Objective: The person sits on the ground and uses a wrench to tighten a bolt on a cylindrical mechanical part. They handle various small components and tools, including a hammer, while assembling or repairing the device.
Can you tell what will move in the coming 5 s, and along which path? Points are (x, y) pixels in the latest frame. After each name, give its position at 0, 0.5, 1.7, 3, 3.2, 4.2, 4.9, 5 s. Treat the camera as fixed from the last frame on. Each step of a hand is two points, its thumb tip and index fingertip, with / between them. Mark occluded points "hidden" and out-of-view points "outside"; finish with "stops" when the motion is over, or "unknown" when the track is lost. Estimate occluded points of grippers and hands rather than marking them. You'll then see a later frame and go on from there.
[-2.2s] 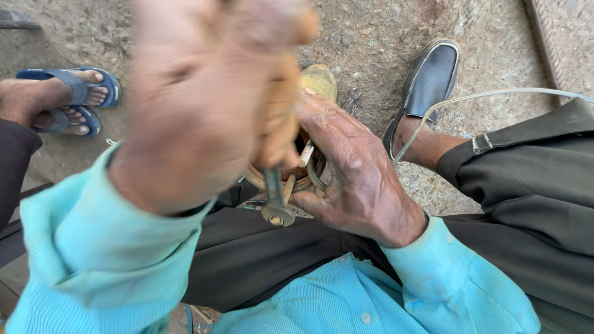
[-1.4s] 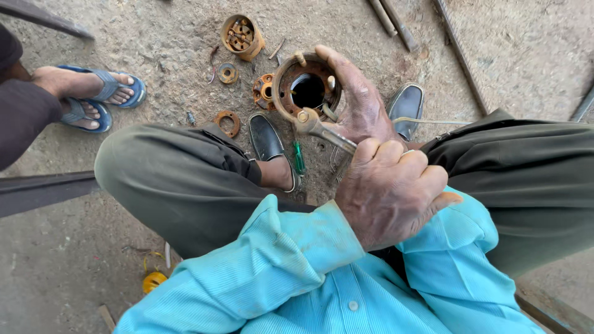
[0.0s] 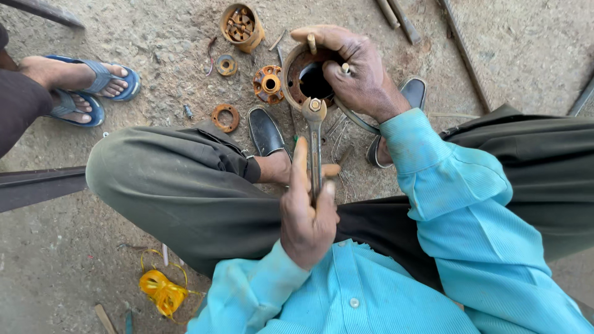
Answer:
steel combination wrench: (315, 158) (274, 139) (245, 103) (316, 155) (312, 151) (273, 138) (312, 151) (308, 148)
left hand: (327, 187)/(302, 143) (266, 146)/(274, 115) (255, 69)/(240, 64) (318, 148)/(336, 159) (318, 148)/(335, 161) (277, 145)/(276, 169) (317, 148)/(334, 166) (313, 152)/(328, 170)
right hand: (334, 68)/(297, 39) (333, 74)/(298, 47) (333, 79)/(299, 40) (339, 66)/(306, 34) (338, 65)/(307, 32) (333, 70)/(302, 39) (337, 67)/(305, 32) (338, 68)/(306, 32)

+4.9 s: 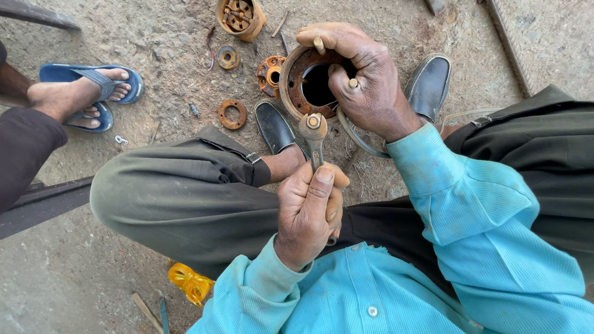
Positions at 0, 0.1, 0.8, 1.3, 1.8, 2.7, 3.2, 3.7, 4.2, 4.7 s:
steel combination wrench: (318, 172) (314, 167) (275, 156) (314, 172) (317, 165) (302, 172) (272, 148) (272, 77) (277, 66) (295, 29)
rusty cylindrical motor housing with studs and cable: (316, 83) (317, 83) (312, 88) (314, 82) (312, 82) (309, 82) (310, 80) (317, 75) (330, 76) (333, 77)
left hand: (324, 169)/(343, 184) (320, 173)/(337, 188) (272, 163)/(277, 189) (319, 174)/(342, 179) (326, 169)/(348, 182) (313, 174)/(325, 191) (277, 159)/(290, 176) (314, 96)/(306, 78) (316, 73)/(312, 65) (316, 55)/(319, 45)
right hand: (343, 72)/(304, 39) (344, 74)/(305, 39) (343, 81)/(303, 50) (338, 67)/(297, 30) (338, 66)/(298, 35) (337, 77)/(299, 43) (334, 75)/(299, 37) (327, 40)/(302, 23) (328, 49)/(306, 29) (353, 53)/(357, 24)

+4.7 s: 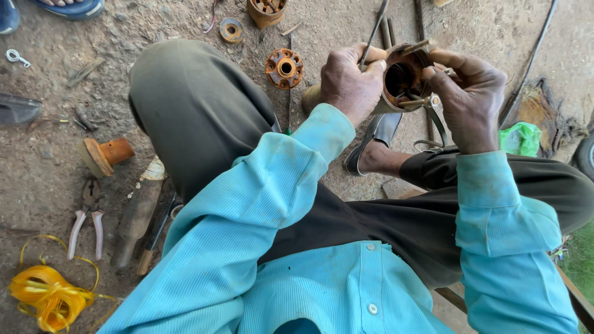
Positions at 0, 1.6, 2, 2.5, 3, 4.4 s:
steel combination wrench: (373, 35) hidden (373, 21) (379, 31) (366, 43) (331, 21)
rusty cylindrical motor housing with studs and cable: (390, 82) (415, 65) (394, 73) (395, 80) (401, 83) (369, 68)
left hand: (382, 61)/(383, 55) (446, 49)/(432, 36) (379, 38)/(384, 31) (392, 44)/(401, 41) (380, 51)/(378, 48) (348, 41)/(339, 50)
right hand: (425, 68)/(432, 51) (465, 19)/(460, 15) (425, 60)/(434, 17) (413, 87)/(431, 55) (415, 114)/(432, 63) (360, 117)/(381, 82)

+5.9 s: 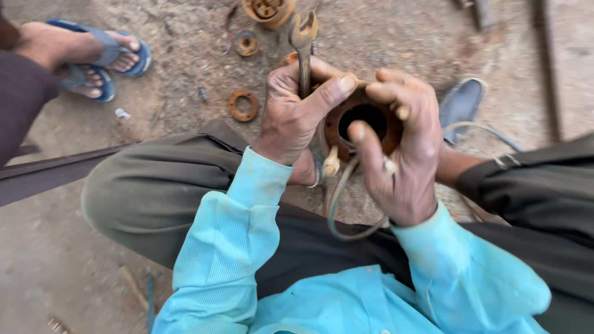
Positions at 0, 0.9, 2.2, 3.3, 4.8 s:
steel combination wrench: (304, 72) (342, 217) (330, 199) (320, 211) (273, 178)
left hand: (341, 82)/(342, 88) (342, 198)/(370, 207) (337, 204)/(347, 224) (326, 204)/(343, 220) (275, 189)/(263, 210)
right hand: (339, 128)/(372, 91) (390, 106)/(376, 83) (378, 134)/(363, 73) (382, 124)/(367, 70) (366, 139)/(354, 79)

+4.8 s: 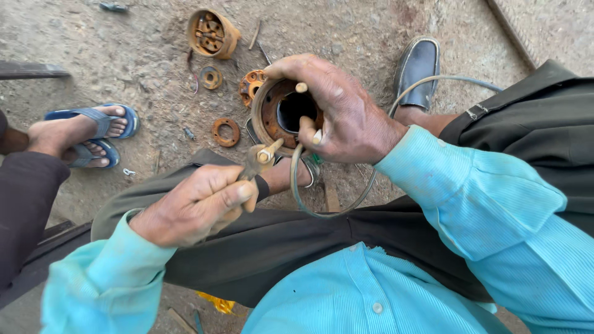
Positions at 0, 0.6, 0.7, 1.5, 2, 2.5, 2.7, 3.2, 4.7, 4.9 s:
steel combination wrench: (241, 181) (285, 200) (285, 195) (243, 199) (244, 198) (283, 192) (280, 190) (243, 192) (273, 190) (273, 190)
rusty cylindrical motor housing with studs and cable: (293, 111) (294, 112) (293, 110) (291, 106) (292, 109) (293, 108) (292, 107) (284, 101) (286, 107) (286, 108)
left hand: (245, 190)/(242, 212) (284, 189)/(306, 201) (285, 186)/(308, 199) (249, 200)/(249, 224) (253, 200)/(262, 216) (281, 185)/(306, 197) (278, 182)/(301, 197) (256, 192)/(256, 214) (273, 180)/(294, 197) (272, 181)/(294, 198)

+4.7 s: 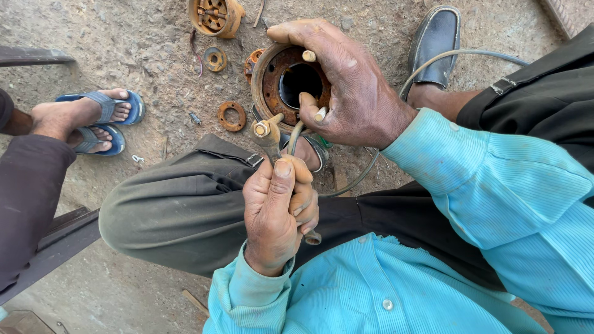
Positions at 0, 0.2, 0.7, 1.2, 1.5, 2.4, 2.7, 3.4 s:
steel combination wrench: (281, 174) (280, 174) (265, 176) (252, 164) (252, 180) (304, 179) (312, 172) (308, 164)
left hand: (281, 163)/(304, 181) (280, 165)/(303, 182) (274, 177)/(289, 200) (257, 167)/(270, 184) (258, 171)/(269, 185) (299, 162)/(330, 171) (304, 155)/(336, 159) (301, 149)/(331, 162)
right hand: (311, 97)/(280, 38) (311, 98)/(279, 37) (304, 101)/(270, 38) (307, 100)/(270, 35) (309, 93)/(281, 34) (321, 79)/(282, 31) (322, 84)/(282, 34) (311, 87)/(276, 28)

